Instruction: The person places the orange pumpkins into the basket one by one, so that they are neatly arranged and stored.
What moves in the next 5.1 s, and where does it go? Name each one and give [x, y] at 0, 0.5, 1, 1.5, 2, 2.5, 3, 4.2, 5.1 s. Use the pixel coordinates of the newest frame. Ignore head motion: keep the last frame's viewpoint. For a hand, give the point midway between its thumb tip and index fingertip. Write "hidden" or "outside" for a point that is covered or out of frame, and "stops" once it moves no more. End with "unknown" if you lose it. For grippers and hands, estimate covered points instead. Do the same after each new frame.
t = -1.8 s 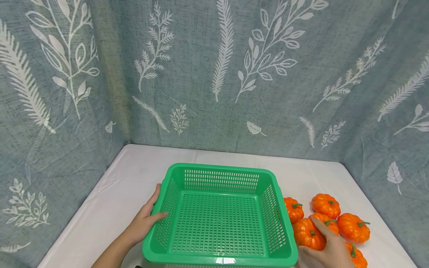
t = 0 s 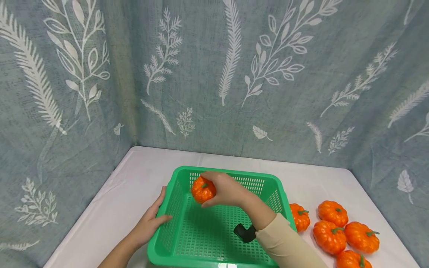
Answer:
small orange pumpkin: [204, 190] [195, 194] [194, 197] stops
right hand: [193, 187] [184, 192] [184, 194] [183, 197] [184, 198] [187, 192] [225, 168] [286, 188] [283, 207]

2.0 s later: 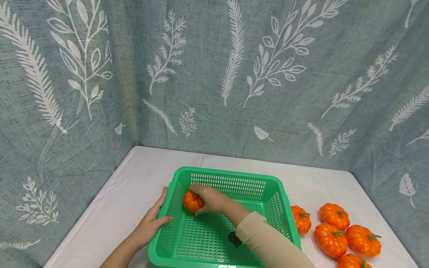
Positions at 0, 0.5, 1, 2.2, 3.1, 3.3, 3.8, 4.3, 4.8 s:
right hand: [185, 198] [189, 193] [227, 169] [288, 189] [284, 208] [284, 211] [284, 214] [283, 212] [284, 208]

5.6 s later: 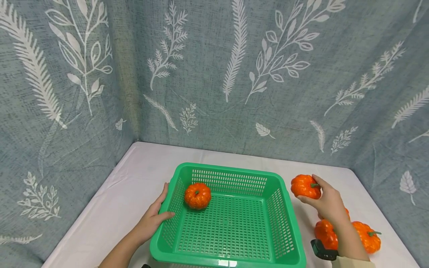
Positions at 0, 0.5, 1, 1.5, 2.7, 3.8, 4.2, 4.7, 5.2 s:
small orange pumpkin: [306, 188] [284, 175] [248, 178] [227, 192] [225, 196] stops
right hand: [293, 183] [273, 172] [238, 176] [217, 192] [214, 194] [214, 195] [217, 191] [244, 186] [275, 176]

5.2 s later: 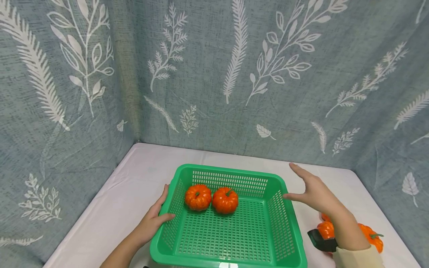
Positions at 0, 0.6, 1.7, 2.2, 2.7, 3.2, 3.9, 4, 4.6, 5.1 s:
small orange pumpkin: [327, 233] [327, 233] [327, 233] [330, 234] [329, 228] [318, 205] [296, 188] [294, 187] [268, 183] [255, 188]
right hand: [276, 178] [303, 188] unknown

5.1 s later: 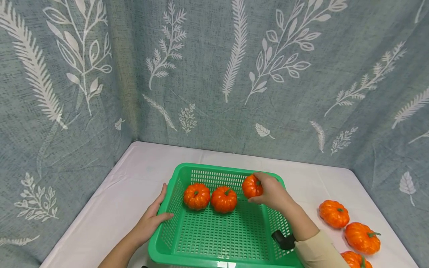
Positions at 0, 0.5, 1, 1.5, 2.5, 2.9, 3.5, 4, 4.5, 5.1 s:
small orange pumpkin: [254, 188] [252, 192] [251, 195] [251, 197] [248, 203] [248, 203] [251, 206] stops
right hand: [241, 185] [239, 190] [238, 192] [237, 195] [235, 203] [235, 202] [237, 192] [263, 181] [308, 184] [353, 208]

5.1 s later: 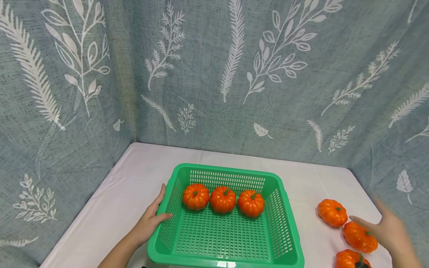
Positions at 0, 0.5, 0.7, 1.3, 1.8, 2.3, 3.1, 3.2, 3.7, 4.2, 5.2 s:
small orange pumpkin: [360, 237] [360, 237] [360, 237] [360, 236] [358, 234] [361, 229] [362, 217] [360, 211] [329, 184] [301, 175] [256, 178]
right hand: [351, 204] [355, 224] [348, 227] [351, 230] [349, 231] [353, 226] [351, 212] [349, 206] [316, 179] [291, 171] [245, 175]

